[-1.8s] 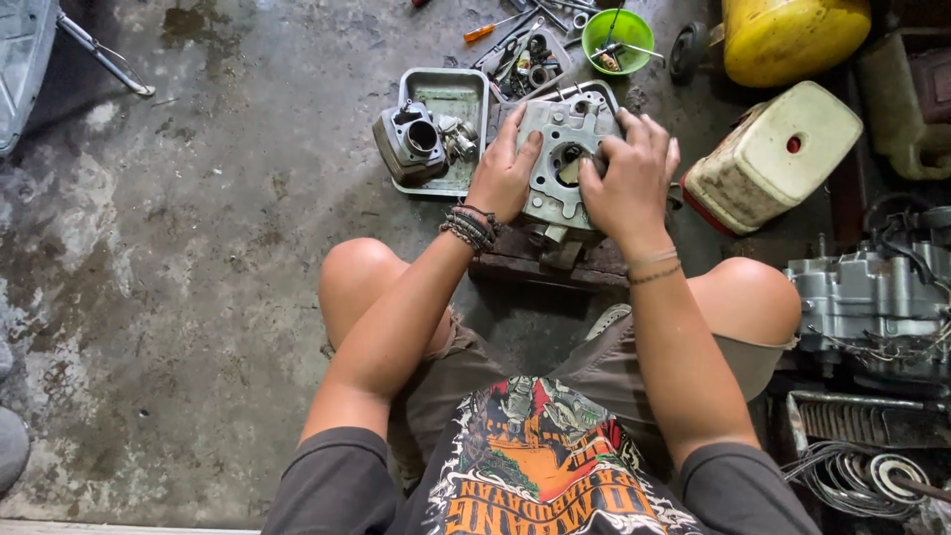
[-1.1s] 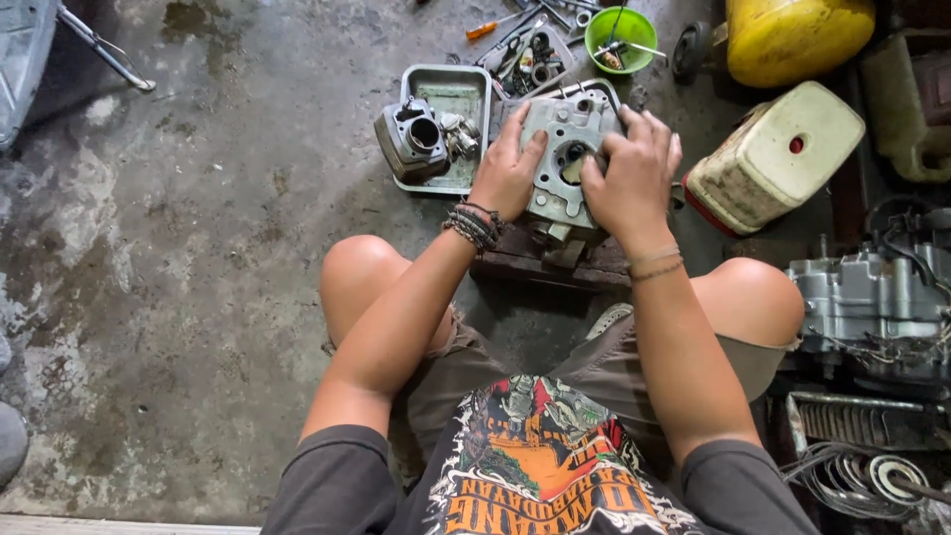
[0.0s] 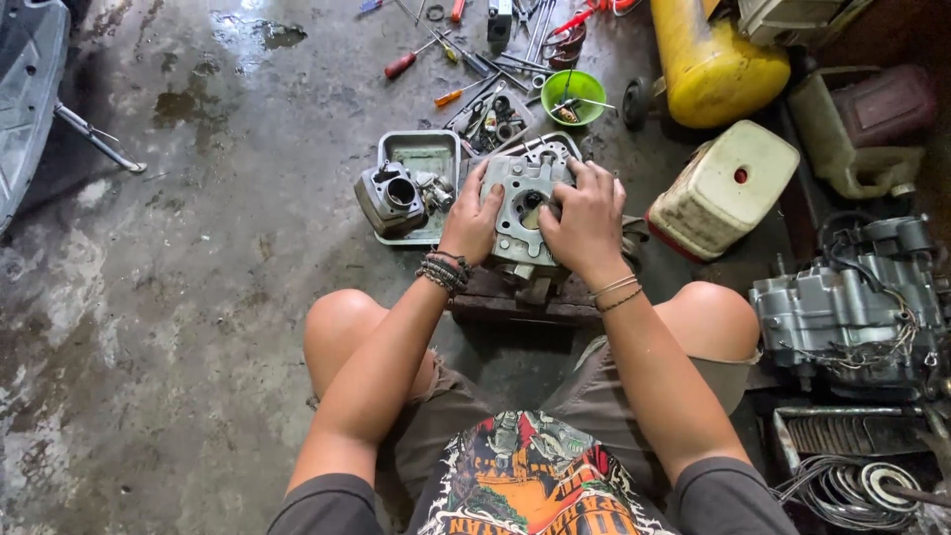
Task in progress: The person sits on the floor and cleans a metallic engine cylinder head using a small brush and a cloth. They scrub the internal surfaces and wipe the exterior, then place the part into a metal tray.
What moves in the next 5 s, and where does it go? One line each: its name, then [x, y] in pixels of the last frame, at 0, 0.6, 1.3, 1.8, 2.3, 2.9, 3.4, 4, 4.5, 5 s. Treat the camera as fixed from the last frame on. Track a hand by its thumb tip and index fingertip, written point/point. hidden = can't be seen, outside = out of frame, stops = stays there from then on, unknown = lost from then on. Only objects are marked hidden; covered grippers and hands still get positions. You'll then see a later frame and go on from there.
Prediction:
small piece of abrasive cloth: [535, 217] [534, 210] [530, 209] [535, 210] [535, 211] [536, 208] [545, 199] [539, 200] [536, 209] [544, 219]
right hand: [543, 212]/[556, 211] [543, 200]/[558, 200] [534, 190]/[555, 198] [541, 195]/[558, 202] [541, 198]/[559, 194] [539, 203]/[558, 198] [550, 185]/[573, 195] [544, 185]/[568, 189] [527, 229]/[538, 209] [537, 227]/[544, 218]

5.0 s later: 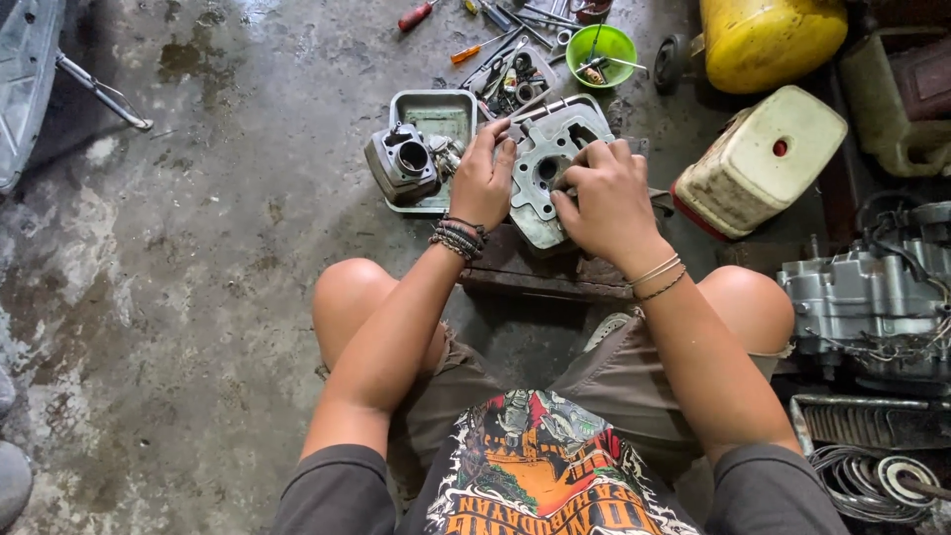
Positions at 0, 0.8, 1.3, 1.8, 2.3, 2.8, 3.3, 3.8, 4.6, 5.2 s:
small piece of abrasive cloth: [565, 190] [548, 180] hidden hidden hidden hidden hidden hidden hidden hidden
right hand: [557, 199]/[565, 190] [556, 199]/[553, 187] [516, 212]/[536, 167] [520, 208]/[540, 172] [536, 210]/[536, 187] [526, 204]/[535, 170] [520, 199]/[542, 170] [523, 212]/[538, 180] [520, 197]/[537, 167] [542, 211]/[551, 188]

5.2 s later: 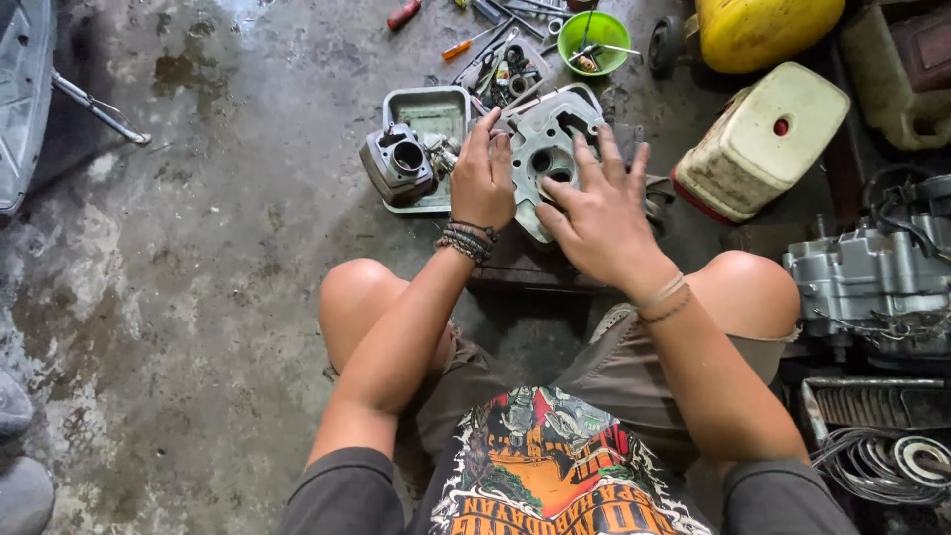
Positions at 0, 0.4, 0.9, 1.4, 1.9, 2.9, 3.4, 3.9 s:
small piece of abrasive cloth: hidden [554, 190] [556, 172] [559, 154] [558, 170] [572, 177] [557, 167] [554, 170]
right hand: [534, 208]/[543, 183] [556, 209]/[549, 189] [556, 201]/[550, 183] [575, 165]/[565, 146] [543, 204]/[563, 158] [571, 198]/[579, 170] [552, 157]/[591, 103] [549, 157]/[588, 107]

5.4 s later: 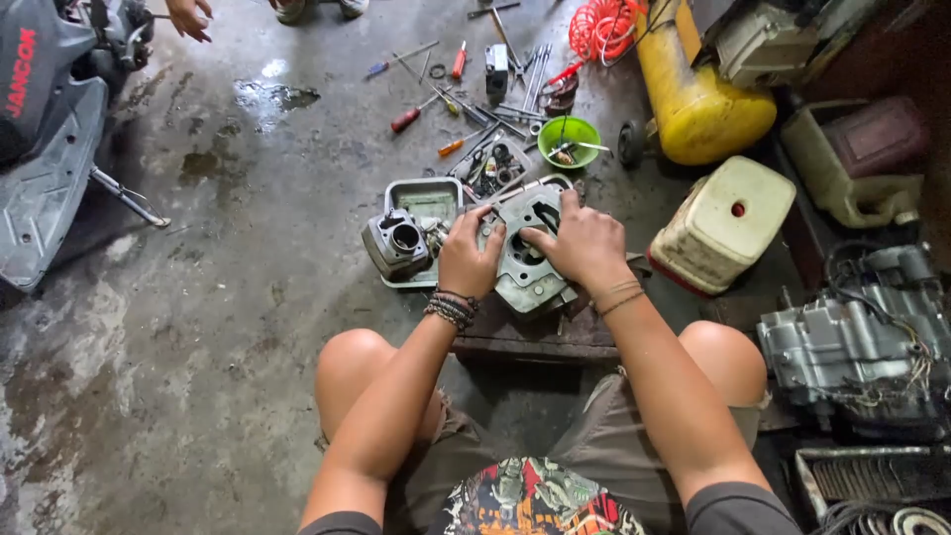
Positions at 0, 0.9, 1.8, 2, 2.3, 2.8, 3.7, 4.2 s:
right hand: [521, 230]/[566, 204] [527, 232]/[562, 196] [528, 247]/[560, 189] [516, 237]/[569, 202] [524, 243]/[565, 200] [518, 238]/[574, 208] [528, 268]/[536, 231] [499, 276]/[529, 250]

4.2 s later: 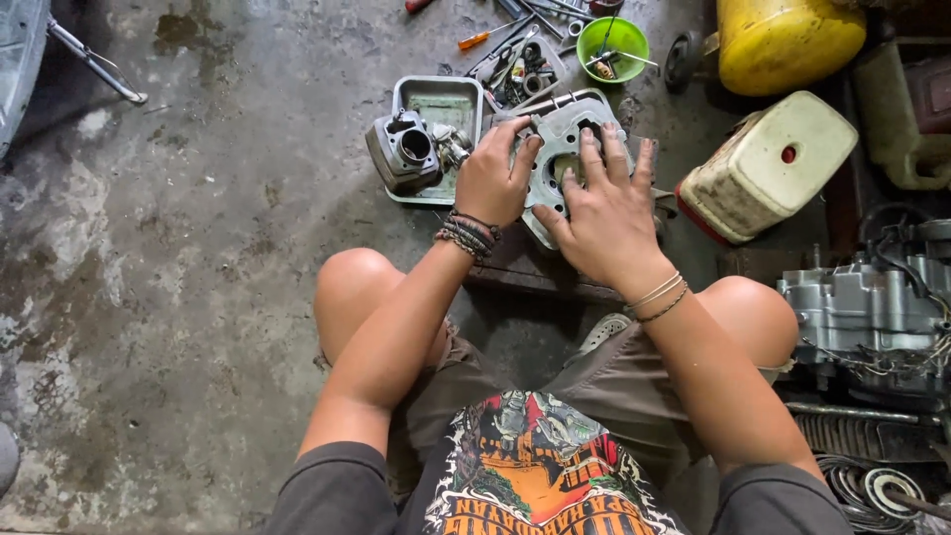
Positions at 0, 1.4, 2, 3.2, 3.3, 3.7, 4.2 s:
small piece of abrasive cloth: [566, 169] [568, 156] [574, 156] [579, 159] [583, 159] [583, 159] [632, 151]
right hand: [529, 207]/[565, 179] [555, 162]/[604, 125] [570, 155]/[602, 95] [570, 156]/[614, 109] [573, 157]/[614, 107] [571, 157]/[618, 108] [619, 148]/[633, 152]

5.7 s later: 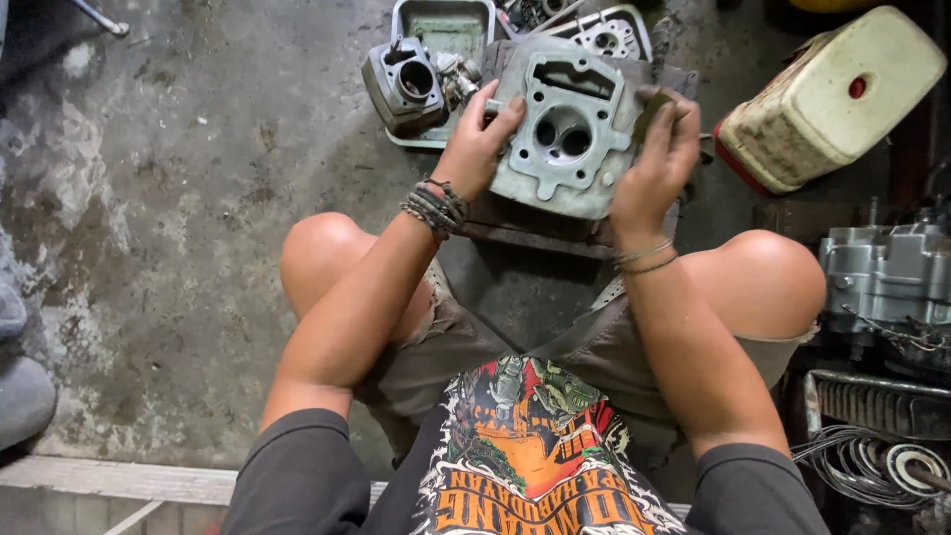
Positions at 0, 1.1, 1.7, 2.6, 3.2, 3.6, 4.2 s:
gray metal cylinder head: [566, 131] [559, 136] [553, 149] [568, 153] [560, 164] [570, 132] [576, 127]
small piece of abrasive cloth: [652, 116] [644, 105] [580, 185] [580, 178] [620, 186] [623, 149] [582, 144]
left hand: [522, 103]/[497, 80] [520, 144]/[479, 85] [519, 165]/[480, 91] [531, 166]/[484, 89] [509, 141]/[473, 41] [537, 124]/[518, 84] [565, 120]/[560, 47]
right hand: [672, 107]/[643, 104] [658, 104]/[643, 104] [572, 170]/[605, 164] [571, 179]/[655, 136] [636, 167]/[646, 180] [648, 128]/[634, 134] [594, 133]/[602, 143]

